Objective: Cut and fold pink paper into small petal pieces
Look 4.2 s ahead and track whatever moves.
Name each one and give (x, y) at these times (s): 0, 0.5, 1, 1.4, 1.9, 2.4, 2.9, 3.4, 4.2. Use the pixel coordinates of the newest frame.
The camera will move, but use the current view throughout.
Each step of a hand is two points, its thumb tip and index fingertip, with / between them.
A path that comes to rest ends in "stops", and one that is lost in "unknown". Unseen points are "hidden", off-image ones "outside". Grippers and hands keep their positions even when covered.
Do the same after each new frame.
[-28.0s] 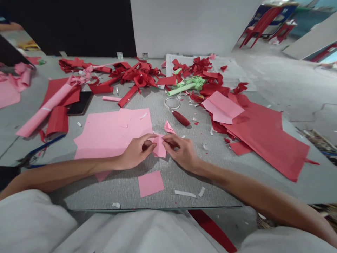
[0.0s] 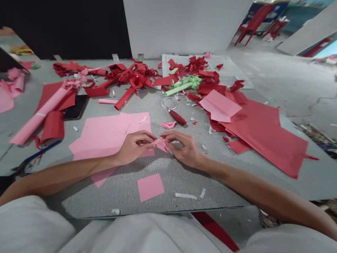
small folded pink paper: (159, 144) (157, 142) (158, 139) (155, 143) (156, 143) (157, 146) (159, 146) (159, 145) (185, 132)
pink paper petal piece: (161, 143) (158, 141) (159, 139) (156, 142) (157, 143) (158, 146) (160, 146) (160, 145) (185, 132)
left hand: (158, 145)/(156, 146) (157, 141)/(154, 139) (157, 140)/(151, 141) (160, 147)/(158, 138) (158, 143)/(156, 141) (159, 144)/(156, 145) (158, 143)/(158, 147) (158, 144)/(160, 150) (145, 145)/(158, 140)
right hand: (166, 140)/(162, 142) (164, 144)/(160, 147) (167, 138)/(163, 141) (163, 144)/(158, 146) (163, 143)/(159, 144) (160, 147)/(158, 148) (160, 146)/(159, 151) (162, 143)/(162, 150) (185, 131)/(184, 129)

